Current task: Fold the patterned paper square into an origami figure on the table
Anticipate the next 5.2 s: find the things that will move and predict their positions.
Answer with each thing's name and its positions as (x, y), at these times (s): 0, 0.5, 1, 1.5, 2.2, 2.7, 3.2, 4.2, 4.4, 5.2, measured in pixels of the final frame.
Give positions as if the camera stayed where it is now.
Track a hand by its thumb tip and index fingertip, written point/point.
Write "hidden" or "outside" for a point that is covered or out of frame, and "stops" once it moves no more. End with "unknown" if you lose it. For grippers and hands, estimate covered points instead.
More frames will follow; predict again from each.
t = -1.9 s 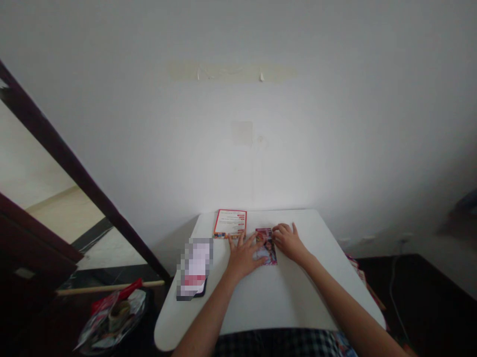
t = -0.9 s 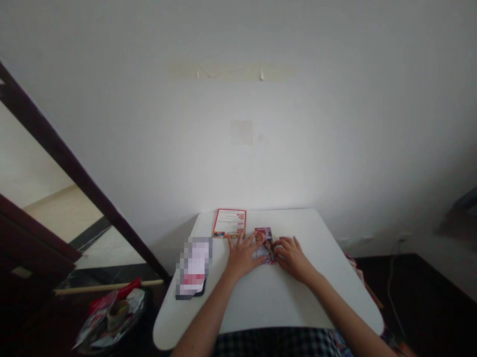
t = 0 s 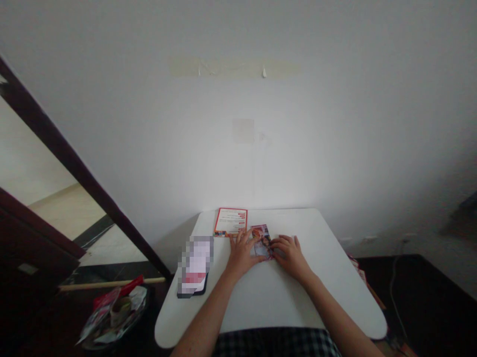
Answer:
patterned origami paper square: (262, 243) (263, 242) (264, 240) (264, 239) (264, 240) (264, 240) (265, 241) (271, 242) stops
left hand: (264, 259)/(261, 239) (262, 258)/(261, 248) (263, 256)/(262, 243) (263, 256)/(262, 244) (261, 252)/(261, 245) (265, 254)/(262, 245) (262, 255)/(260, 234) (267, 261)/(266, 245) stops

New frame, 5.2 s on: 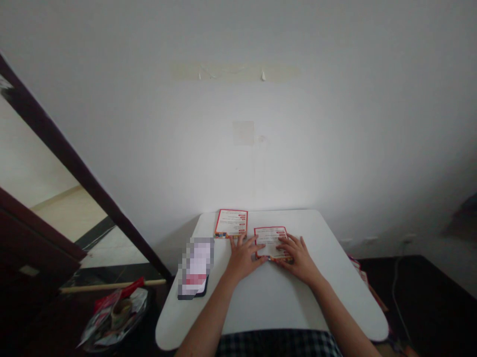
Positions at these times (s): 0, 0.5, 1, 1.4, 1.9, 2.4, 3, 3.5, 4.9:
left hand: (266, 259)/(265, 247) (263, 251)/(263, 247) (259, 249)/(256, 230) (259, 249)/(263, 243) stops
right hand: (278, 262)/(277, 250) (284, 254)/(281, 253) (283, 247)/(283, 236) (283, 244)/(282, 237) (281, 249)/(279, 242) (278, 252)/(275, 245) (277, 251)/(275, 242) stops

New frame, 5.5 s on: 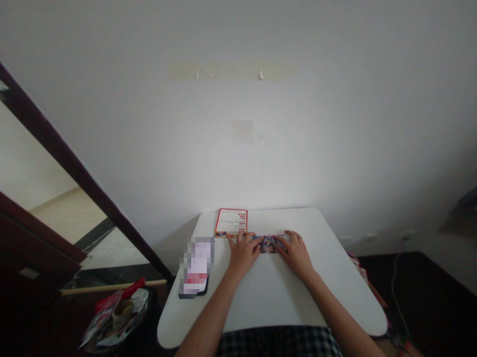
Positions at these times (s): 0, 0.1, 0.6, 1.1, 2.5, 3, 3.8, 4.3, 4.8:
left hand: (259, 247)/(264, 239) (259, 248)/(264, 240) (266, 256)/(262, 249) (266, 251)/(265, 245) (267, 252)/(269, 236) (266, 252)/(269, 237) (272, 251)/(271, 236) stops
right hand: (279, 246)/(276, 236) (279, 246)/(276, 236) (280, 236)/(275, 226) (276, 232)/(274, 219) (278, 237)/(276, 236) (279, 227)/(278, 227) (277, 226)/(276, 224) (277, 235)/(276, 234) (279, 246)/(278, 244)

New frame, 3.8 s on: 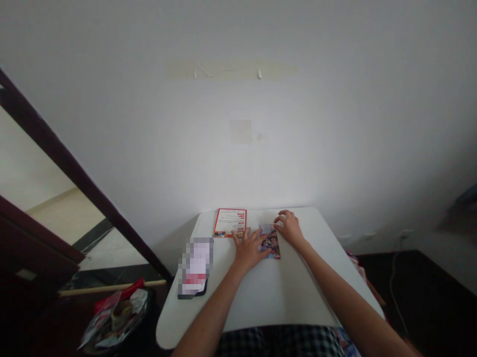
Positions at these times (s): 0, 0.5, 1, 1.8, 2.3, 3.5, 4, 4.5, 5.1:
right hand: (276, 225)/(275, 224) (276, 235)/(275, 234) (278, 245)/(277, 243) (281, 257)/(279, 256) (281, 254)/(281, 254) (276, 235)/(275, 234) (275, 226)/(275, 227) (276, 221)/(275, 221) (275, 225)/(274, 225)

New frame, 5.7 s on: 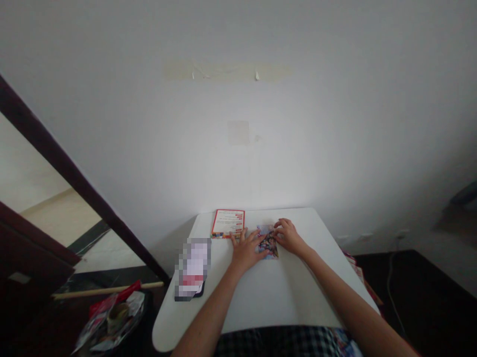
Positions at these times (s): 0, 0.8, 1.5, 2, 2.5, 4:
left hand: (270, 253)/(267, 236) (269, 252)/(267, 236) (269, 252)/(267, 236) (268, 252)/(267, 236) (268, 252)/(267, 236) (258, 243)/(262, 235)
right hand: (275, 237)/(273, 237) (279, 256)/(276, 256) (280, 254)/(279, 255) (277, 246)/(275, 246) (274, 233)/(273, 232) (280, 237)/(273, 232)

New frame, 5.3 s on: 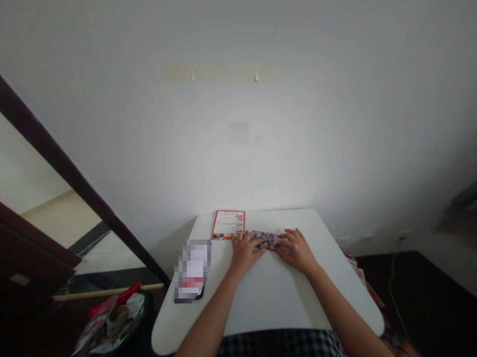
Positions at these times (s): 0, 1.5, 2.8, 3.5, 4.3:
right hand: (279, 250)/(276, 246) (278, 244)/(276, 242) (273, 240)/(276, 239) stops

